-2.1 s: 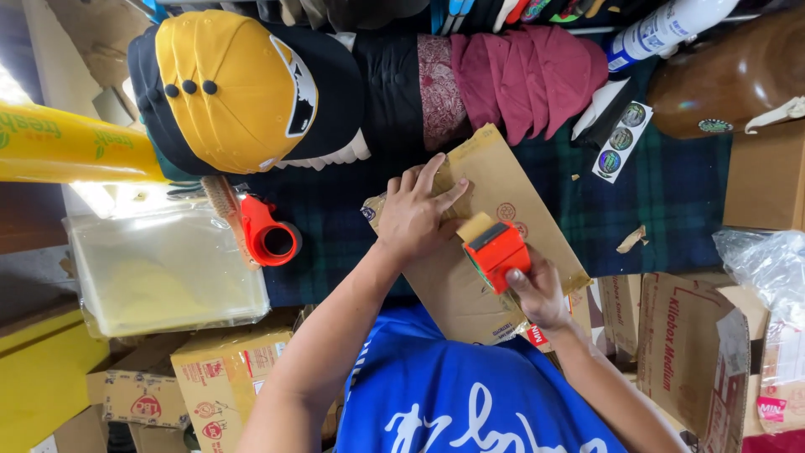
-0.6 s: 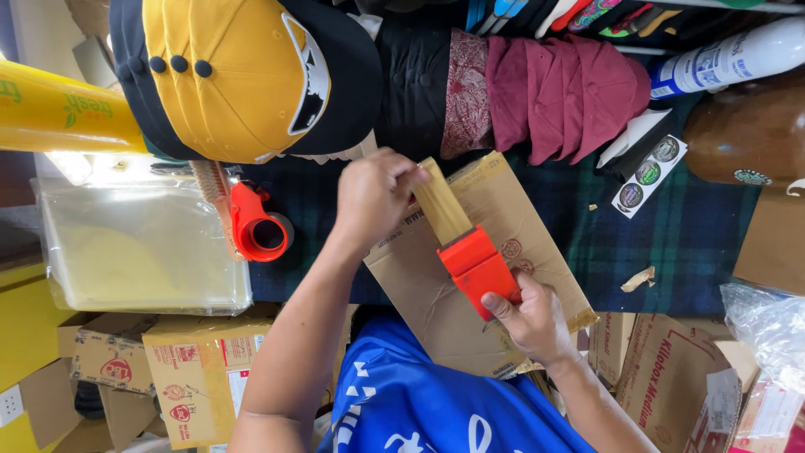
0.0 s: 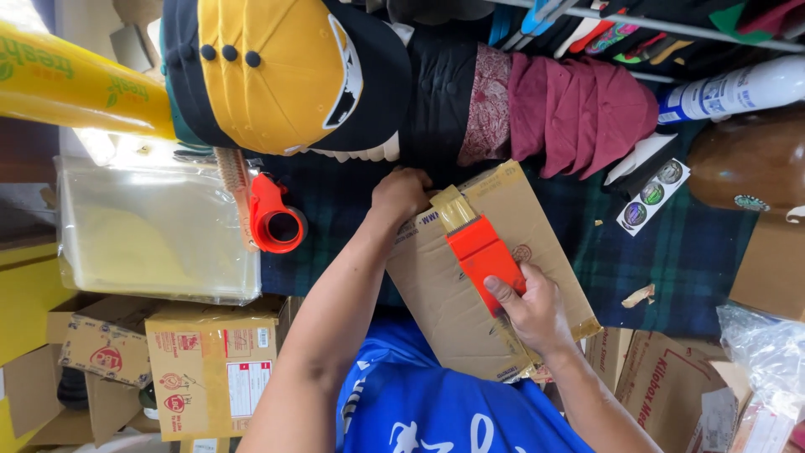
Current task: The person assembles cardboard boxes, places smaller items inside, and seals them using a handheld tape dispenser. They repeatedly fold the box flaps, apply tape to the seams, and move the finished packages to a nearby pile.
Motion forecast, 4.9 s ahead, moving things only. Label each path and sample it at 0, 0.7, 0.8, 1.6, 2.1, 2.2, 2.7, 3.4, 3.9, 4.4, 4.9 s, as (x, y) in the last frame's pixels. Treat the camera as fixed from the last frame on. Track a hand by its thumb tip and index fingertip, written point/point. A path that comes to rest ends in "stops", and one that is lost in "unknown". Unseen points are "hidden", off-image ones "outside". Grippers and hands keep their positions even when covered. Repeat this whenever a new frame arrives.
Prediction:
brown cardboard box with red stamps: (488, 274) (484, 274) (484, 274) (487, 276) (494, 280) (492, 282) (498, 278) (508, 291) (512, 286) (522, 294) (522, 294)
red tape dispenser with brown tape: (485, 262) (486, 260) (485, 260) (486, 258) (501, 286) (506, 299) (505, 302) (540, 376) (534, 377) (544, 429) (545, 404)
left hand: (433, 194)/(432, 183) (438, 177)/(430, 161) (435, 179)/(433, 163) (440, 199)/(448, 205) (453, 208)/(446, 201) (457, 211)/(449, 201) (465, 260)/(489, 233) (475, 272)/(492, 240) (528, 315)/(513, 264) (527, 316)/(519, 266) (522, 314)/(509, 264)
right hand: (483, 277)/(504, 289) (485, 275)/(500, 292) (486, 275)/(500, 292) (487, 271)/(500, 288) (502, 311)/(510, 320) (507, 323)/(514, 336) (503, 312)/(522, 336) (552, 405)/(559, 406) (547, 404)/(549, 400) outside (546, 418)/(550, 428)

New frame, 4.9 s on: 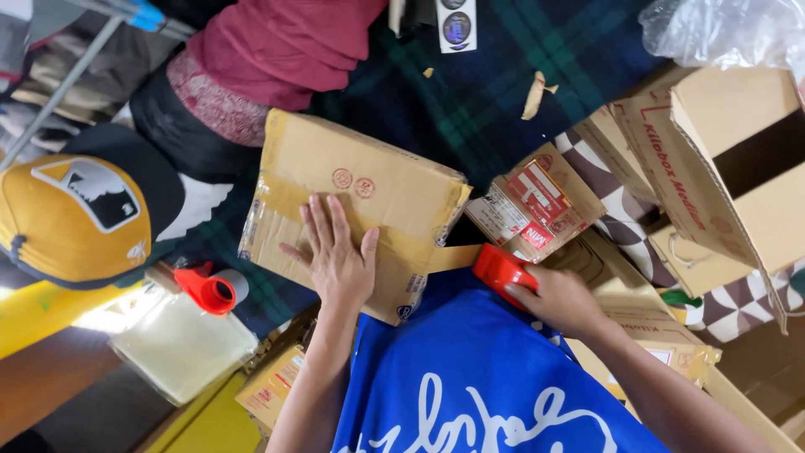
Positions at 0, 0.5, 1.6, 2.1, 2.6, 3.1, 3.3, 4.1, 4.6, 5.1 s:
brown cardboard box with red stamps: (355, 214) (357, 216) (355, 217) (333, 229) (330, 220) (307, 222) (307, 225) (307, 225) (321, 216) (323, 213)
red tape dispenser with brown tape: (506, 274) (501, 249) (506, 105) (506, 105) (506, 105) (487, 110) (446, 166) (482, 259) (466, 241) (476, 237)
left hand: (375, 228)/(332, 198) (375, 232)/(333, 199) (378, 227)/(333, 196) (288, 242)/(236, 218) (299, 286)/(236, 266) (369, 212)/(343, 163) (327, 165)/(344, 150) (342, 88)/(346, 93) (348, 95)/(349, 85) (354, 98)/(351, 78)
right hand: (502, 289)/(527, 293) (482, 269)/(496, 266) (417, 214)/(423, 206) (396, 205)/(422, 183) (426, 127)/(439, 115) (474, 147)/(501, 154) (442, 208)/(450, 198) (485, 291)/(493, 292) (458, 282)/(474, 271) (467, 290)/(479, 257)

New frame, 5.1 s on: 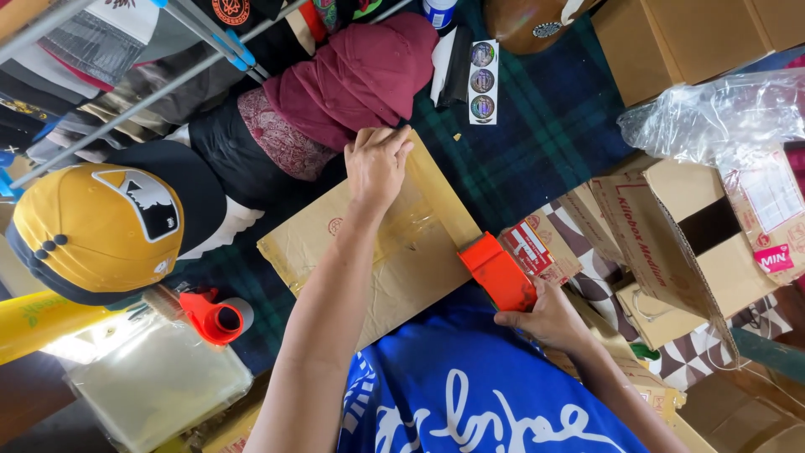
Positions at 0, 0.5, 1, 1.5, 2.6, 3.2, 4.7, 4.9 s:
red tape dispenser with brown tape: (499, 273) (497, 275) (509, 301) (537, 302) (531, 181) stops
left hand: (409, 146)/(409, 130) (460, 212)/(421, 158) (456, 215)/(422, 157) (457, 217)/(423, 156) (431, 173)/(418, 150) (417, 151)/(400, 147) (357, 357)/(354, 377) (352, 313)/(351, 315)
right hand: (496, 319)/(503, 291) (500, 291)/(501, 295) (508, 316)/(523, 326) (519, 323)/(540, 326) (448, 248)/(463, 212) (470, 260)/(471, 240) (319, 239)/(305, 205) (488, 166)/(500, 153)

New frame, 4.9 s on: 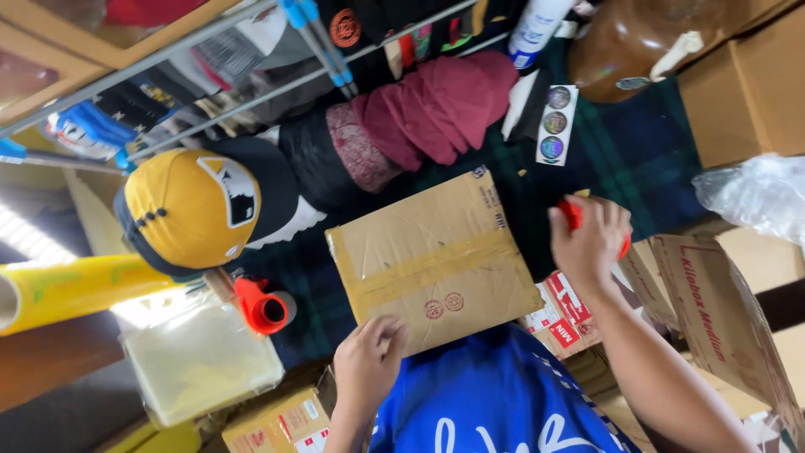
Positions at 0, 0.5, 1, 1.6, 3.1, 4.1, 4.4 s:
brown cardboard box with red stamps: (434, 262) (441, 264) (443, 270) (443, 270) (457, 258) (473, 264) (473, 264)
red tape dispenser with brown tape: (591, 224) (570, 237) (533, 276) (555, 339) (556, 343) (639, 319) (623, 322)
left hand: (402, 330)/(400, 333) (527, 253)/(514, 214) (539, 228)/(538, 235) (484, 150)/(477, 155) (537, 262)/(515, 212) (560, 309)/(560, 263) (597, 362)/(586, 358)
right hand: (556, 209)/(569, 198) (573, 259)/(588, 268) (543, 306)/(545, 305) (569, 360)/(576, 368) (566, 358)/(571, 368) (663, 335)/(646, 324) (651, 342)/(635, 327)

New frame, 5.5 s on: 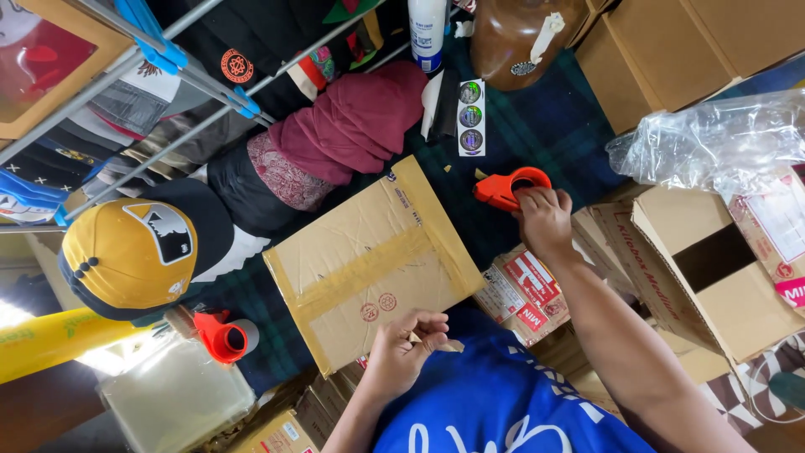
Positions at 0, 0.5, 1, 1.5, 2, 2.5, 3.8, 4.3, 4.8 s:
crumpled scrap of brown tape: (443, 344) (473, 278) (532, 196) (558, 162) (577, 137) hidden (568, 134) stops
left hand: (445, 337)/(447, 321) (482, 271)/(462, 275) (469, 270)/(456, 217) (455, 264)/(446, 248) (439, 258)/(433, 248) (439, 263)/(434, 248) (405, 169)/(392, 178) (404, 166)/(398, 176) (329, 284)/(292, 267)
right hand: (517, 208)/(516, 195) (475, 289)/(472, 272) (556, 171)/(538, 170) (567, 143)/(562, 144) (579, 142)/(582, 132) (559, 131)/(562, 126) (448, 280)/(446, 236) (458, 292)/(456, 251) (387, 220)/(387, 169)

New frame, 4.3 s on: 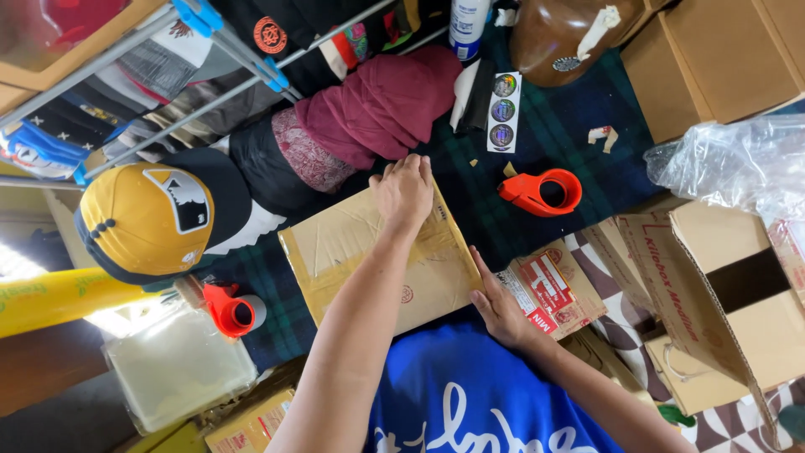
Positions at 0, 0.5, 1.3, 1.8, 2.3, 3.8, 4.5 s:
brown cardboard box with red stamps: (381, 258) (382, 257) (375, 263) (371, 271) (357, 279) outside hidden
left hand: (428, 159)/(420, 168) (341, 273)/(306, 252) (309, 241)/(270, 226) (314, 314)/(324, 302) (299, 328)/(311, 327) outside (223, 383)/(209, 365)
right hand: (472, 293)/(473, 251) (406, 213)/(412, 161) (432, 262)/(460, 231) (416, 271)/(441, 229) (418, 279)/(432, 241) (246, 443)/(202, 446) (309, 339)/(298, 320)

